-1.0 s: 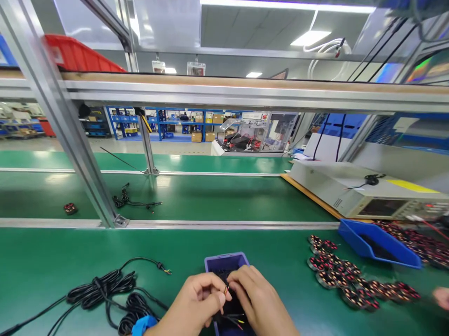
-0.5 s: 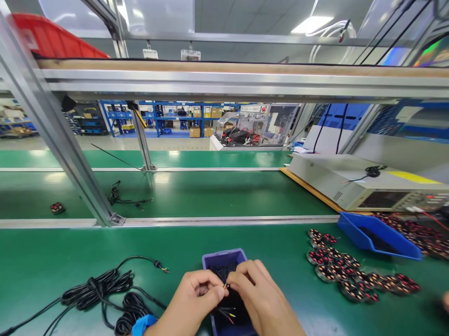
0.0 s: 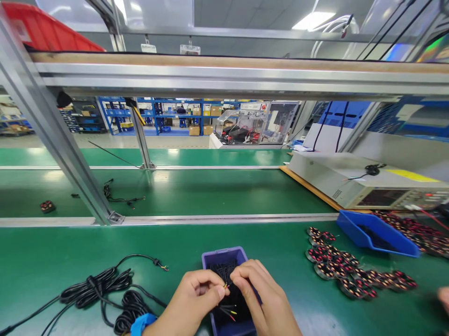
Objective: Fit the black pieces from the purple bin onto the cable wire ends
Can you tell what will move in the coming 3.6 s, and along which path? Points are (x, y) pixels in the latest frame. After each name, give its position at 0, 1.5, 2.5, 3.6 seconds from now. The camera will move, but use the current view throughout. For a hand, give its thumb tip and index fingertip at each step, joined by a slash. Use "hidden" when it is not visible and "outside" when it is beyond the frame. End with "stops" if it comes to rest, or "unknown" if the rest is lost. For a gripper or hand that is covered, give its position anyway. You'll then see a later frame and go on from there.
left hand: (232, 284)/(227, 295) (236, 294)/(225, 306) (225, 282)/(220, 296) (228, 291)/(220, 301)
right hand: (239, 273)/(234, 285) (233, 272)/(231, 292) (230, 273)/(221, 269) (242, 285)/(229, 272)

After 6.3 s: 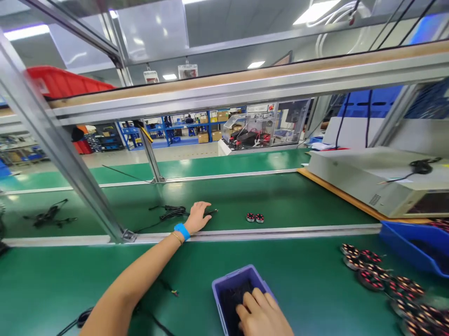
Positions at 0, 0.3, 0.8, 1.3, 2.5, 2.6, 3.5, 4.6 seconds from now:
black cable with colored wire ends: (173, 213) (114, 239) stops
black cable with colored wire ends: (86, 318) outside hidden outside hidden hidden hidden hidden
purple bin of black pieces: (240, 298) (240, 298) (240, 298) (239, 334) (242, 327) stops
left hand: (214, 213)/(213, 207) (169, 292)/(173, 283) outside outside (234, 323)/(227, 328) (233, 323)/(227, 327) (237, 332)/(230, 330) (241, 333)/(234, 333)

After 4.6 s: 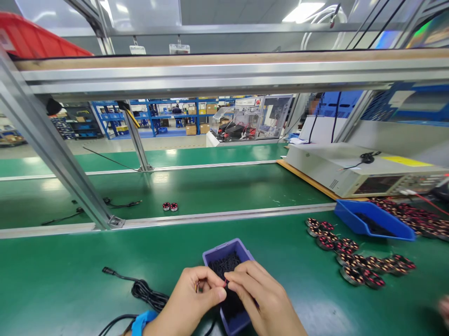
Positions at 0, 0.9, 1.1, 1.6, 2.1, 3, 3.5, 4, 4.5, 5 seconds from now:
left hand: (230, 284)/(223, 287) (229, 286)/(223, 292) (227, 284)/(220, 288) (226, 302)/(219, 286) (225, 315)/(214, 291) (220, 275)/(217, 284) (221, 273)/(216, 281) (222, 272)/(218, 282) (221, 275)/(215, 285) (226, 279)/(217, 290)
right hand: (236, 276)/(223, 280) (231, 273)/(225, 277) (230, 278)/(220, 278) (234, 295)/(225, 302) (222, 283)/(218, 296) (231, 271)/(221, 274) (233, 271)/(231, 274) (232, 272)/(230, 276) (232, 276)/(225, 284) (233, 272)/(228, 277)

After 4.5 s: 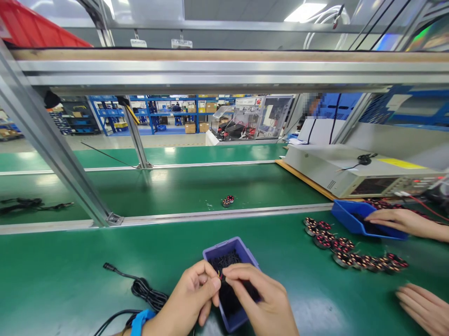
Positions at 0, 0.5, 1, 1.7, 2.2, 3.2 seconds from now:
left hand: (222, 272)/(215, 283) (227, 277)/(218, 288) (228, 275)/(218, 287) (230, 278)/(218, 289) (227, 277)/(218, 288) (222, 277)/(218, 285)

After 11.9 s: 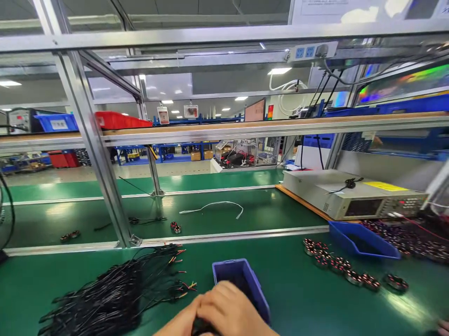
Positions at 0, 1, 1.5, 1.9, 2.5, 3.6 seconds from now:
black cable with colored wire ends: (201, 327) (220, 286) (220, 287) (218, 286) (216, 283) (216, 287)
left hand: outside/(218, 309) (231, 279)/(229, 290) (233, 278)/(225, 291) (232, 279)/(224, 292) (233, 283)/(223, 291) (231, 291)/(224, 294)
right hand: (199, 321)/(202, 315) (238, 289)/(231, 293) (234, 293)/(230, 299) (241, 278)/(235, 284) (243, 279)/(237, 287) (243, 280)/(237, 288)

